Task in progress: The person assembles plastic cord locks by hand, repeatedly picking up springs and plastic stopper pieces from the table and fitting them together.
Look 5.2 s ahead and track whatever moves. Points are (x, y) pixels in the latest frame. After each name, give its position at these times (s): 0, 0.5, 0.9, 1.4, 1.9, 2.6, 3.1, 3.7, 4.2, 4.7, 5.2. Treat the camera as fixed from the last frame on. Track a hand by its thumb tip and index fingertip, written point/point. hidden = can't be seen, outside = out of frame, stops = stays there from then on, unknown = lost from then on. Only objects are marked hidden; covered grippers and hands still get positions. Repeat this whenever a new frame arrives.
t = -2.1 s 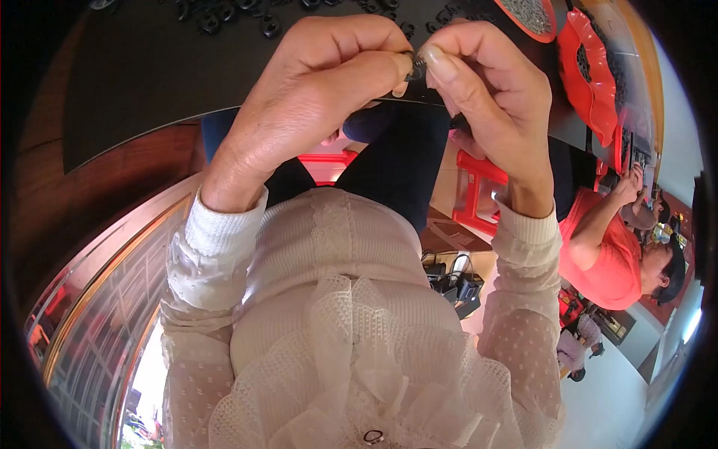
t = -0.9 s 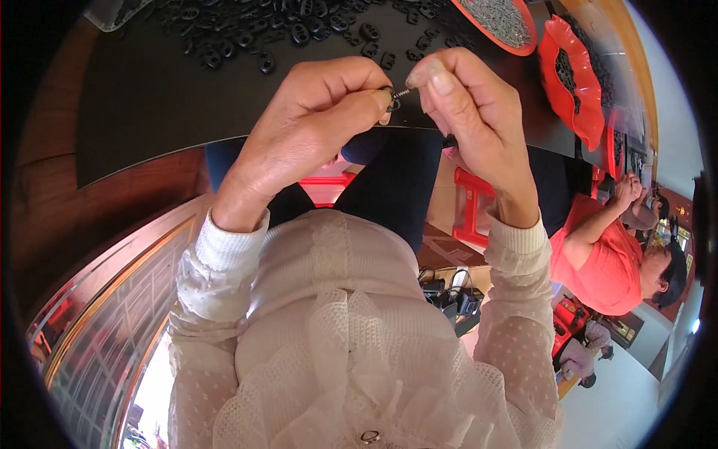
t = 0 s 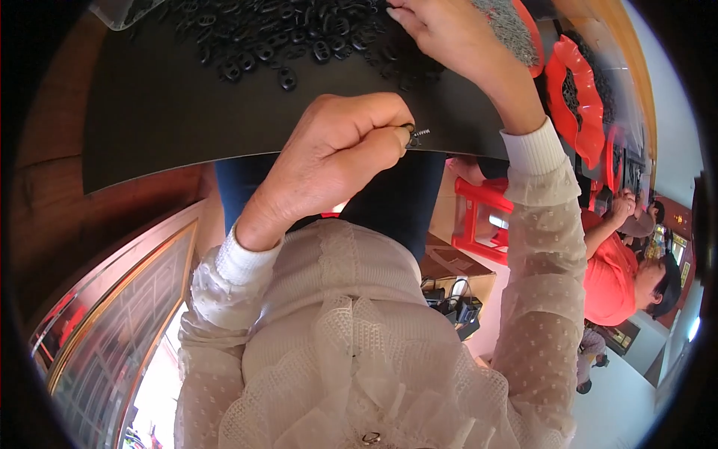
black plastic cord lock plunger: (411, 136) (412, 136) (409, 135) (412, 132) (408, 134) (408, 133) (406, 129) (403, 120) (408, 123) (414, 121) (416, 122)
small metal spring: (423, 132) (424, 132) (421, 130) (423, 127) (420, 130) (420, 128) (418, 124) (415, 114) (419, 118) (421, 116) hidden
black oval cord lock housing: (390, 52) (390, 52) (390, 52) (390, 52) (390, 52) hidden hidden (443, 100) (435, 116) (432, 112) (428, 117)
left hand: (392, 137)/(396, 145) (392, 135)/(396, 143) (391, 134)/(393, 141) (399, 130)/(393, 136) (395, 135)/(389, 142) (389, 131)/(393, 141) (396, 130)/(388, 138) (390, 118)/(388, 133) (399, 121)/(392, 137) (409, 119)/(406, 137) (416, 122)/(411, 139)
right hand: (401, 10)/(406, 7) (417, 42)/(415, 33) (414, 45)/(414, 33) (412, 39)/(411, 32) (440, 41)/(432, 24) (405, 48)/(420, 44) (401, 49)/(421, 46) (448, 80)/(443, 105) (437, 100)/(436, 122) (433, 98)/(435, 114) (429, 102)/(428, 117)

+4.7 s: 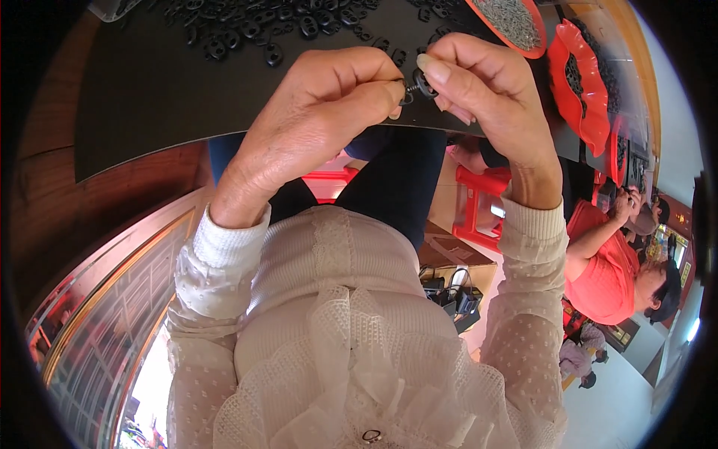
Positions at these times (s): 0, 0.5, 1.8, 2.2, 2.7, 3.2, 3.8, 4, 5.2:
black plastic cord lock plunger: (405, 93) (407, 94) (402, 68) (406, 94) (409, 94) (409, 106) (409, 110) (408, 112) (403, 101)
black oval cord lock housing: (425, 83) (420, 88) (404, 84) (404, 106) (409, 101) (409, 119) (411, 120) (410, 121) (403, 108)
left hand: (399, 90)/(397, 111) (407, 93)/(403, 113) (376, 74)/(392, 90) (393, 73)/(379, 112) (395, 77)/(377, 114) (399, 91)/(385, 121) (402, 97)/(381, 122) (401, 100)/(380, 116) (382, 92)/(359, 122)
right hand: (425, 67)/(430, 86) (421, 72)/(422, 90) (381, 114)/(413, 58) (390, 131)/(409, 80) (393, 112)/(420, 127) (398, 139)/(422, 102) (396, 141)/(418, 109) (395, 141)/(413, 110) (369, 139)/(409, 101)

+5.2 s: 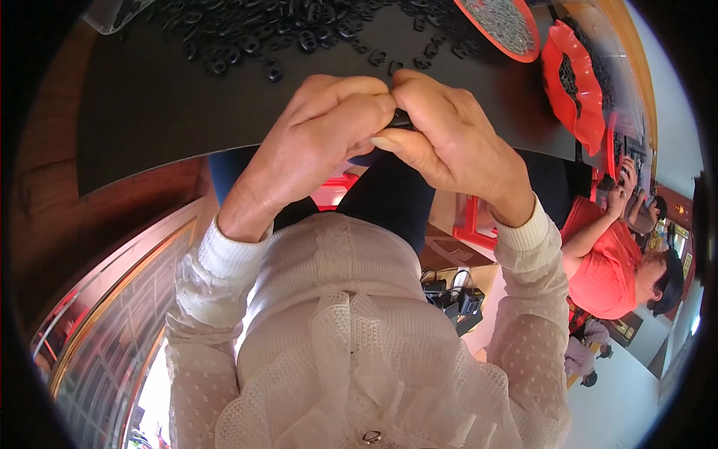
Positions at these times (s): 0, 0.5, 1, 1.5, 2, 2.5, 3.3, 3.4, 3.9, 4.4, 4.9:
black plastic cord lock plunger: (399, 114) (400, 124) (398, 130) (397, 129) (397, 129) (398, 131) (407, 124) (408, 124) (398, 136) hidden hidden
black oval cord lock housing: (399, 121) (396, 138) (396, 139) (394, 125) (393, 139) (399, 136) (411, 132) (412, 132) (400, 140) hidden hidden
left hand: (379, 107)/(357, 137) (382, 115)/(355, 139) (383, 117)/(361, 141) (379, 112)/(355, 140) (377, 112)/(361, 138) (382, 122)/(368, 140) (411, 138)/(369, 148) (414, 154)/(375, 144) (411, 152)/(383, 142) (417, 152)/(366, 151) (404, 136)/(369, 148)
right hand: (367, 153)/(405, 114) (395, 175)/(420, 128) (376, 161)/(405, 126) (369, 152)/(396, 124) (383, 165)/(410, 120) (380, 149)/(399, 123) (415, 116)/(424, 145) (421, 108)/(429, 146) (417, 116)/(418, 157) (596, 82)/(581, 96) (563, 65)/(552, 57)

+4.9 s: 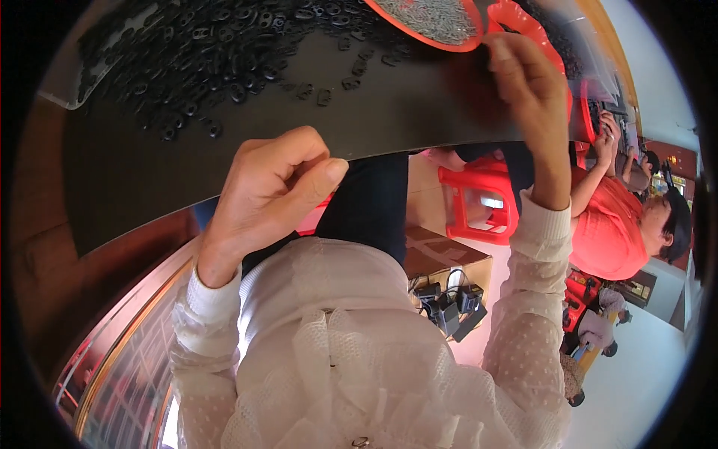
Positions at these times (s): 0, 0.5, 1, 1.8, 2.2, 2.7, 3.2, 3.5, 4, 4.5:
black plastic cord lock plunger: hidden hidden hidden (344, 49) (334, 55) (335, 69) (336, 85) (337, 95) (312, 125) (313, 131)
left hand: (339, 163)/(310, 180) (339, 160)/(319, 173) (340, 162)/(320, 172) (338, 155)/(323, 164) (329, 146)/(326, 158) (331, 151)/(328, 160) (332, 151)/(326, 159) (323, 130)/(321, 150) (300, 112)/(296, 159) (282, 111)/(279, 169)
right hand: (504, 46)/(493, 40) (358, 21)/(359, 18) (354, 40)/(346, 28) (350, 47)/(354, 53) (341, 54)/(341, 57) (352, 41)/(353, 35) (352, 57)/(354, 49) (348, 100)/(352, 99) (320, 147)/(325, 129) (306, 143)/(320, 128)

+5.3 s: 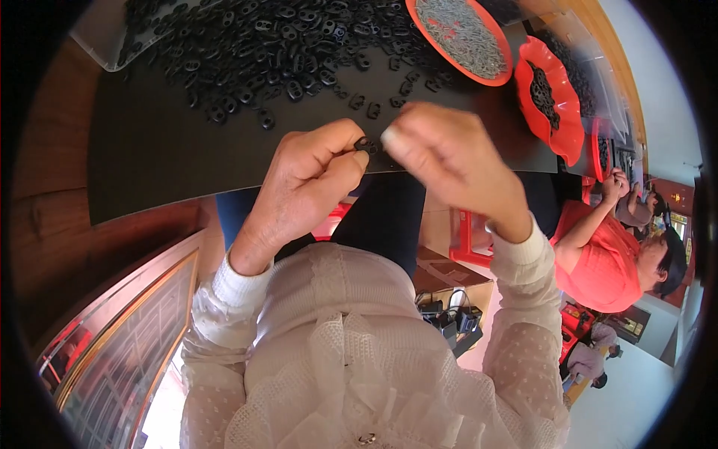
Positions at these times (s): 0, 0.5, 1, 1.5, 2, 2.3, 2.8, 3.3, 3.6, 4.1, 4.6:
small metal spring: hidden hidden hidden hidden (394, 129) (385, 140) (383, 140) (380, 141) (377, 146) hidden hidden
left hand: (356, 156)/(348, 166) (356, 154)/(347, 171) (358, 158)/(343, 174) (360, 153)/(348, 170) (358, 144)/(364, 160) (357, 154)/(357, 168) (361, 155)/(370, 163) (358, 154)/(355, 172) (360, 155)/(347, 176) (363, 157)/(354, 177) (360, 162)/(360, 173)
right hand: (394, 132)/(416, 135) (447, 38)/(454, 37) (466, 27)/(468, 35) (470, 30)/(468, 24) (400, 114)/(384, 86) (390, 119)/(371, 98) (376, 136)/(360, 116) (390, 131)/(370, 112) (393, 143)/(379, 128) (376, 144)/(388, 144) (373, 146)/(387, 151)

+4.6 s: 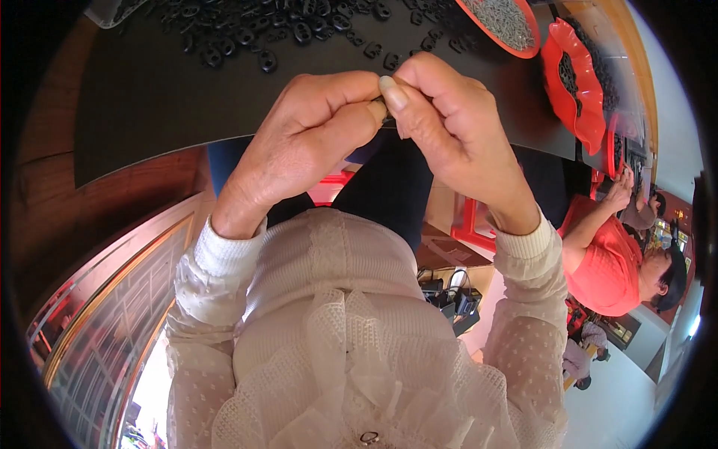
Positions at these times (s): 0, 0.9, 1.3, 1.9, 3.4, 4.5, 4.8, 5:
black plastic cord lock plunger: (383, 109) (389, 119) (394, 115) (396, 116) (379, 101) (375, 115) (380, 116) (382, 114)
small metal spring: hidden hidden (406, 110) (408, 111) (389, 91) (388, 110) (394, 112) (396, 111)
black oval cord lock housing: (381, 11) (381, 11) (381, 11) (386, 15) (383, 80) (412, 106) stops
left hand: (373, 112)/(371, 126) (374, 117)/(357, 136) (377, 116)/(361, 140) (379, 119)/(360, 130) (366, 104)/(367, 124) (365, 109)/(354, 133) (364, 111)/(347, 133) (366, 113)/(347, 131)
right hand: (390, 93)/(405, 102) (397, 116)/(406, 120) (433, 46)/(431, 52) (411, 22)/(413, 10) (394, 94)/(373, 78) (415, 81)/(423, 119) stops

